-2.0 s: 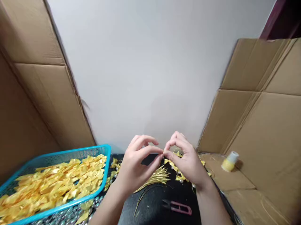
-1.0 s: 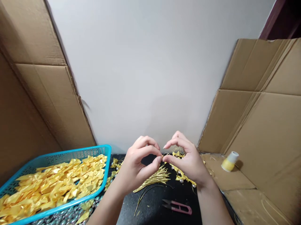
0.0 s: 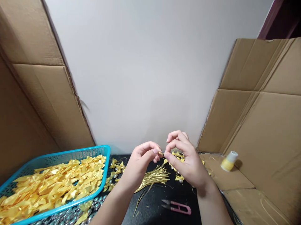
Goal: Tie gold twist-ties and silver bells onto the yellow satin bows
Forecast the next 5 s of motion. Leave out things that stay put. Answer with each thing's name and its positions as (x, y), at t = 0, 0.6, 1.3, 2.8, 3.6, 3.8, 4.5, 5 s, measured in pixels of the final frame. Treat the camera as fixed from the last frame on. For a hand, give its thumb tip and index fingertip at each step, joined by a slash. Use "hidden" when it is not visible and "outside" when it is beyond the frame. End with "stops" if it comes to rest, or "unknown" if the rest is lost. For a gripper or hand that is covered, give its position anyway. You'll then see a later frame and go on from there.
gold twist-tie: (162, 154) (162, 152) (164, 156) (160, 156) (168, 155) (169, 157) (163, 157) (158, 157)
left hand: (159, 149)/(158, 157) (158, 154)/(162, 151) (163, 158)/(164, 160) (149, 153)/(151, 159) (157, 154)/(161, 154) (167, 159)/(169, 167) (164, 163)/(161, 178) (157, 153)/(161, 146)
right hand: (166, 153)/(167, 157) (166, 152)/(167, 157) (165, 154)/(167, 158) (167, 157)/(172, 164) (174, 152)/(177, 159) (170, 151)/(173, 158) (160, 163)/(163, 170) (160, 155)/(166, 161)

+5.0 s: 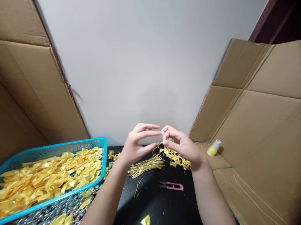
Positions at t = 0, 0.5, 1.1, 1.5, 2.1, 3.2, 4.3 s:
pink thread snips: (172, 186) (172, 186) (170, 185) (188, 157) (186, 158) (159, 174) (163, 176)
gold twist-tie: (160, 144) (170, 166) (173, 158) (176, 152) (179, 156) (166, 144) hidden
left hand: (158, 141)/(162, 135) (177, 151)/(173, 155) (174, 144)/(169, 151) (176, 147)/(171, 154) (178, 155)/(173, 161) (166, 142)/(163, 146) outside
right hand: (162, 142)/(166, 148) (170, 163)/(165, 161) (172, 186)/(172, 184) (189, 159)/(185, 157) (186, 160)/(182, 159) (158, 175)/(157, 173) (159, 195)/(156, 189)

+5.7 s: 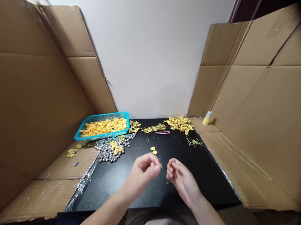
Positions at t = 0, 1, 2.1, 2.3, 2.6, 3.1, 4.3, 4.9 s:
gold twist-tie: (161, 166) (167, 180) (185, 160) (172, 149) (163, 138) hidden hidden hidden
yellow satin bow: (154, 151) (154, 151) (155, 149) (157, 146) (158, 142) stops
left hand: (161, 168)/(158, 174) (162, 191)/(163, 194) (156, 151)/(156, 154) (157, 146)/(157, 149) (158, 139)/(156, 143) (158, 140)/(157, 139) (158, 142)/(157, 145) (158, 142)/(156, 144)
right hand: (172, 164)/(170, 167) (175, 157)/(174, 161) (185, 162)/(187, 176) (173, 151)/(170, 159) (162, 139)/(168, 148) (162, 140)/(160, 149) (164, 142)/(166, 150) (163, 144)/(168, 151)

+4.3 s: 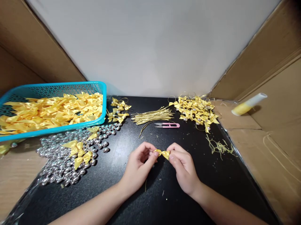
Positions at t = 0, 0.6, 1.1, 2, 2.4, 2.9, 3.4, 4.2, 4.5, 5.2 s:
gold twist-tie: hidden hidden hidden (173, 152) (170, 151) (168, 153) (165, 158) hidden hidden (174, 163)
yellow satin bow: (162, 153) (161, 153) (160, 153) (159, 155) (158, 158) (158, 155) (158, 154) (157, 161) (158, 156) (159, 153)
left hand: (159, 152)/(156, 155) (160, 152)/(156, 154) (159, 151)/(155, 155) (155, 158)/(158, 164) (163, 163)/(161, 155) (162, 158)/(162, 149) (162, 158)/(161, 150) (159, 158)/(164, 161) (162, 161)/(164, 153) (160, 155)/(156, 144)
right hand: (170, 153)/(174, 168) (169, 156)/(177, 172) (169, 155)/(177, 171) (174, 156)/(163, 161) (173, 155)/(163, 162) (173, 157)/(178, 173) (169, 159)/(179, 174) (171, 160)/(161, 165) (169, 162)/(158, 162) (173, 151)/(163, 150)

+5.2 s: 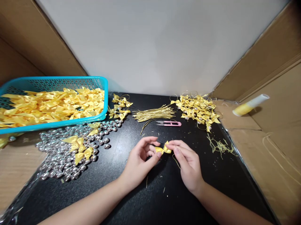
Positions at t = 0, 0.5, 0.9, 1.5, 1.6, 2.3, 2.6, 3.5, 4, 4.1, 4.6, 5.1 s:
gold twist-tie: (176, 161) (174, 154) (170, 158) (169, 160) hidden hidden hidden hidden (166, 163) (167, 163) (163, 160) hidden
yellow satin bow: (164, 149) (163, 153) (164, 154) (164, 155) (164, 155) (164, 155) (164, 156) (164, 156) (165, 159) (164, 157) (162, 157) (162, 155)
left hand: (161, 153)/(158, 141) (160, 153)/(160, 162) (160, 154)/(159, 163) (160, 155)/(159, 163) (160, 155)/(159, 163) (160, 155)/(159, 163) (160, 155)/(160, 163) (160, 157)/(160, 165) (160, 161)/(162, 167) (159, 159)/(163, 163) (160, 159)/(160, 165) (159, 156)/(161, 165)
right hand: (175, 149)/(165, 147) (177, 155)/(176, 169) (173, 160)/(173, 173) (172, 159)/(173, 172) (172, 159)/(173, 172) (171, 162)/(172, 172) (172, 163)/(172, 173) (170, 161)/(171, 173) (169, 165)/(167, 169) (170, 168)/(169, 172) (169, 161)/(165, 163) (172, 159)/(166, 163)

